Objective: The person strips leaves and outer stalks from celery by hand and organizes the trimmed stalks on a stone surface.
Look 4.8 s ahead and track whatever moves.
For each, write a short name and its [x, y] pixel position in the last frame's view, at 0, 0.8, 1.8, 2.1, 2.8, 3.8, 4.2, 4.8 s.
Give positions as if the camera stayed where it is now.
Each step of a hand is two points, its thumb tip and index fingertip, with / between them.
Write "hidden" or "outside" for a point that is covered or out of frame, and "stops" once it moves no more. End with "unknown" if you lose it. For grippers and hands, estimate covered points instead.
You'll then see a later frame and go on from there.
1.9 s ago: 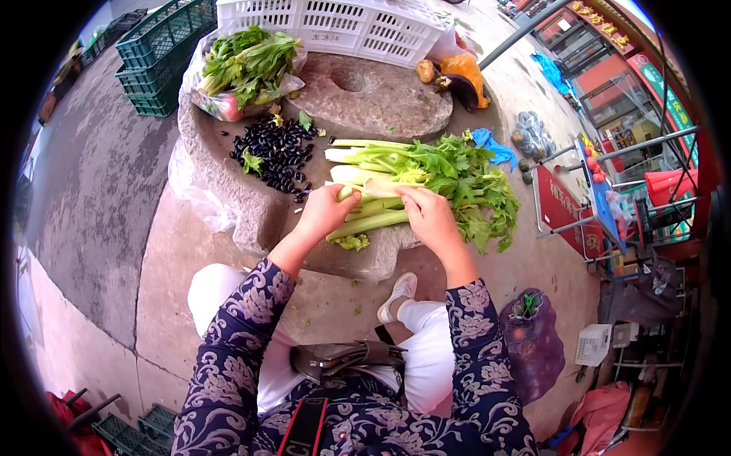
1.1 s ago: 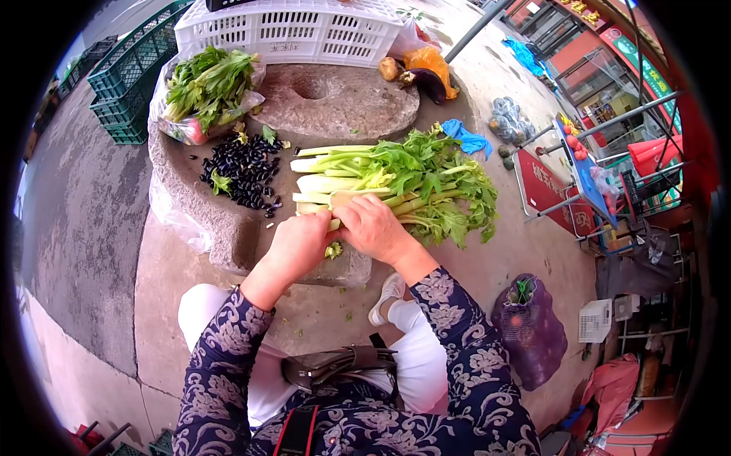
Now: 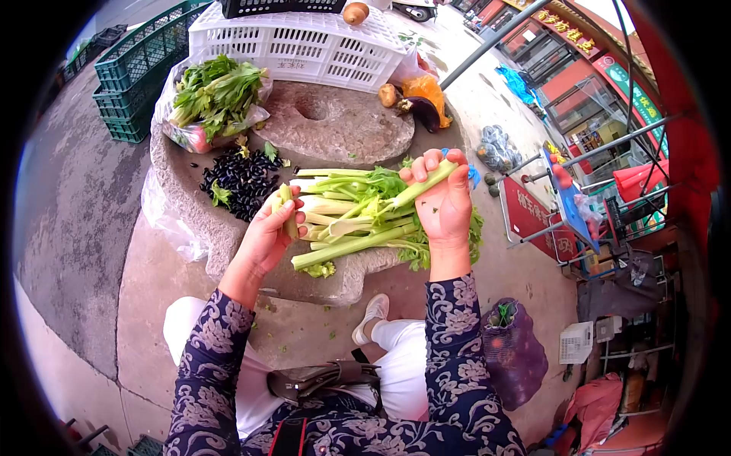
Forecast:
short green celery piece: [287, 203] [237, 155] stops
small green celery piece: [291, 223] [228, 181] stops
pale yellowish celery stalk end: hidden hidden hidden hidden hidden hidden [302, 241] [284, 250]
single celery stalk: [413, 190] [370, 196] [364, 206] hidden hidden hidden hidden hidden
left hand: [289, 200]/[299, 189] [294, 189]/[310, 187] [299, 271]/[292, 257] [286, 227]/[284, 214] [292, 250]/[295, 250] [300, 252]/[294, 251] [294, 247]/[289, 231] [282, 271]/[290, 245]
right hand: [466, 168]/[441, 149] [430, 160]/[406, 140] [330, 259]/[320, 242] [342, 209]/[339, 193] [302, 219]/[301, 199] [326, 236]/[323, 228] [315, 239]/[315, 233] [303, 254]/[297, 240]

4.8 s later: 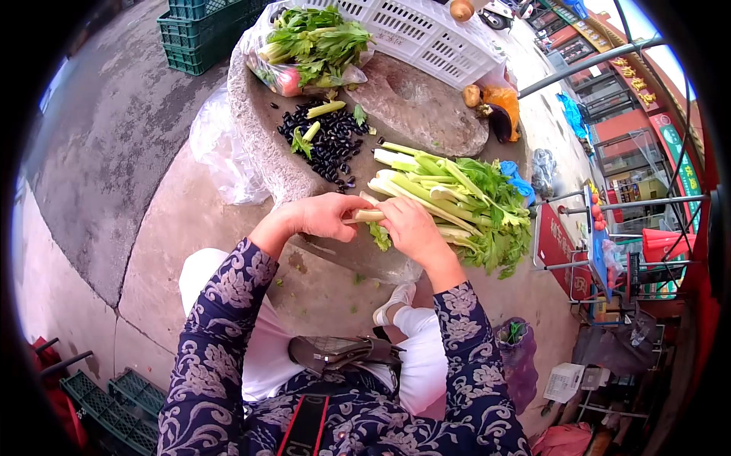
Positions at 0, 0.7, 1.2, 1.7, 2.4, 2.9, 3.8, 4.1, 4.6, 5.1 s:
clear plastic bag of vegetable scraps: [311, 50] [311, 50] [311, 50] [311, 50] [311, 50] [311, 50] [311, 50] [311, 50] [311, 50] [293, 49]
short green celery piece: [326, 109] [326, 109] [326, 109] [317, 109] [369, 96] [356, 100] [324, 108] [291, 107] hidden hidden
small green celery piece: [311, 132] [311, 132] [311, 132] [308, 134] [365, 107] [358, 102] [326, 107] [292, 110] hidden hidden
pale yellowish celery stalk end: [365, 215] [314, 165] [275, 128] [261, 135] [260, 134] [260, 133] [258, 131] [274, 103] hidden hidden
small green celery leaf: [300, 144] [300, 144] [300, 144] [300, 144] [300, 144] [300, 144] [308, 114] hidden hidden hidden
left hand: [361, 235]/[372, 212] [381, 225]/[363, 218] [263, 109]/[287, 105] [245, 119]/[262, 116] [247, 116]/[265, 114] [247, 114]/[264, 112] [242, 113]/[258, 107] [231, 106]/[269, 97] [234, 102]/[269, 102] [232, 108]/[261, 107]
right hand: [382, 225]/[381, 209] [376, 223]/[380, 215] [363, 221]/[367, 207] [313, 126]/[306, 120] [355, 85]/[356, 91] [347, 104]/[353, 98] [300, 106]/[306, 107] [270, 114]/[280, 108] [276, 34]/[303, 12] [298, 12]/[302, 15]

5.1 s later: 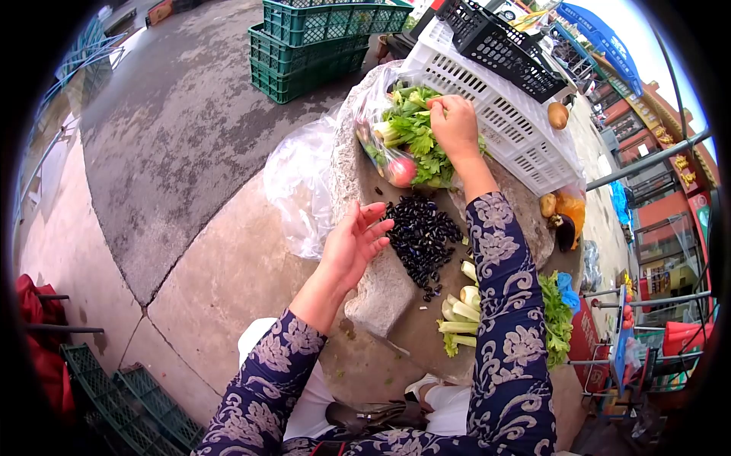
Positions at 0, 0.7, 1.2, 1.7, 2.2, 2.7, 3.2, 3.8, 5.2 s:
left hand: [352, 201]/[381, 208] [362, 209]/[372, 209] [369, 218]/[375, 216] [381, 214]/[394, 213] [374, 213]/[389, 214] [377, 214]/[384, 214] [380, 216]/[386, 215] [379, 214]/[384, 212] [399, 221]/[403, 217]
right hand: [432, 103]/[432, 105] [382, 116]/[385, 106] [486, 170]/[481, 173] [518, 134]/[509, 136] [499, 162]/[490, 170] [490, 191]/[489, 193] [509, 128]/[500, 133] [476, 107]/[481, 111] [474, 332]/[477, 329]

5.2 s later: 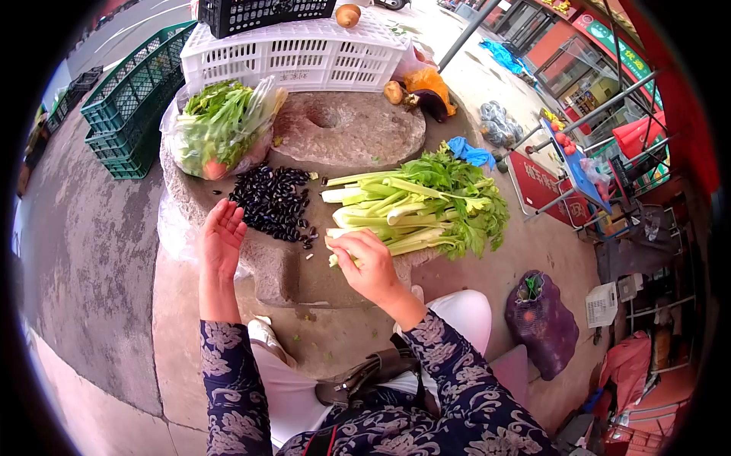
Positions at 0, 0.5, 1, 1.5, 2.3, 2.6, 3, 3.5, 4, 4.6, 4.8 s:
bunch of leafy celery stalks: [416, 209] [413, 211] [406, 205] [417, 204] [423, 198] [404, 197] [412, 200] [416, 200] [421, 199] [427, 197] [432, 199]
long leafy celery sprig: hidden hidden hidden [488, 230] [554, 200] [518, 214] [523, 242] [521, 241] [508, 234] [519, 241] [506, 242]
left hand: [220, 206]/[225, 200] [438, 207]/[431, 174] [436, 198]/[412, 172] [461, 204]/[463, 158] [476, 211]/[485, 194] [436, 169]/[432, 156] [474, 215]/[480, 201] [469, 208]/[472, 199] [469, 194]/[466, 193] [471, 219]/[467, 211] [470, 216]/[463, 210]
right hand: [338, 249]/[336, 244] [456, 241]/[438, 238] [448, 215]/[440, 214] [515, 225]/[518, 220] [573, 199]/[574, 192] [555, 223]/[552, 221] [554, 261]/[554, 258] [491, 217]/[493, 209] [471, 191]/[471, 194] [486, 215]/[487, 213] [476, 216]/[479, 210]

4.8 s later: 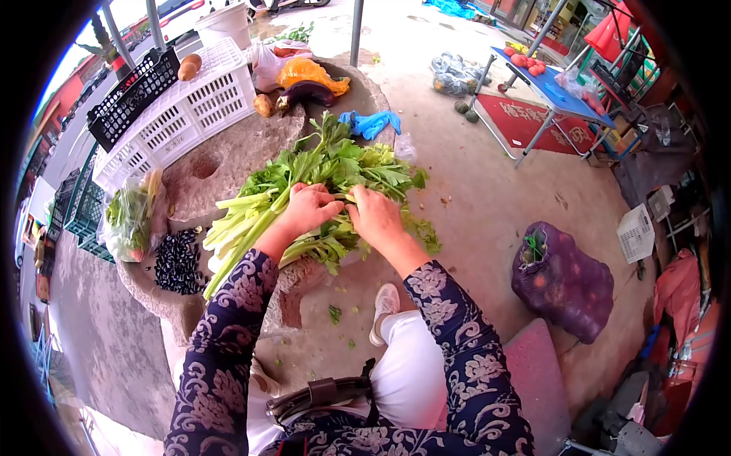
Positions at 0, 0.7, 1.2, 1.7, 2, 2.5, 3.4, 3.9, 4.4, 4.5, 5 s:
bunch of leafy celery stalks: [311, 203] [298, 209] [269, 223] [287, 212] [304, 207] [304, 210] [291, 215] [271, 219] [241, 246] [241, 246] [263, 235]
long leafy celery sprig: [413, 222] [379, 222] [393, 127] hidden hidden hidden hidden hidden hidden hidden hidden
left hand: [340, 211]/[334, 205] [334, 191]/[331, 187] [313, 227]/[313, 208] [221, 204]/[211, 191] [332, 173]/[313, 158] [350, 243]/[352, 220] [346, 191]/[336, 187] [325, 184]/[317, 188] [165, 193]/[169, 180] [155, 212]/[160, 200] [251, 191]/[245, 180]
right hand: [350, 207]/[354, 197] [337, 188]/[346, 189] [302, 118]/[307, 114] [262, 197]/[261, 189] [405, 155]/[402, 150] [390, 167]/[401, 167] [362, 185]/[360, 175] [339, 170]/[340, 179] [205, 215]/[193, 215] [201, 260]/[194, 261] [290, 282]/[287, 277]

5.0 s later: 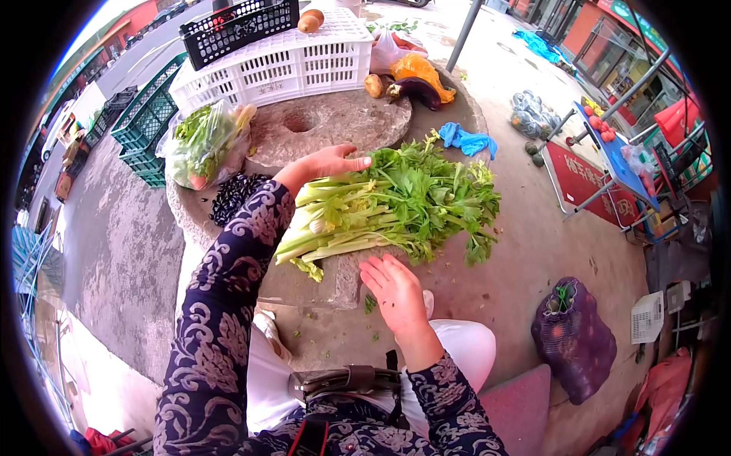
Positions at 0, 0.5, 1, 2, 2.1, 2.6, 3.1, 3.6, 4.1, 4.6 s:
bunch of leafy celery stalks: [383, 209] [405, 197] [400, 192] [345, 105] [347, 92] [390, 113] [361, 141] [363, 140] [370, 145] [367, 147]
left hand: [370, 162]/[352, 149] [394, 181]/[364, 189] [379, 181]/[369, 194] [315, 135]/[332, 116] [321, 113]/[333, 97] [372, 147]/[373, 128] [357, 141]/[364, 145] [364, 155]/[350, 171] [367, 181]/[340, 160] [362, 177]/[348, 175]
right hand: [390, 260]/[380, 255] [402, 207]/[383, 214] [395, 199]/[380, 206] [329, 124]/[339, 97] [340, 103]/[350, 74] [387, 125]/[385, 116] [363, 124]/[369, 129] [395, 165]/[407, 147] [429, 183]/[433, 172] [399, 174]/[407, 173]

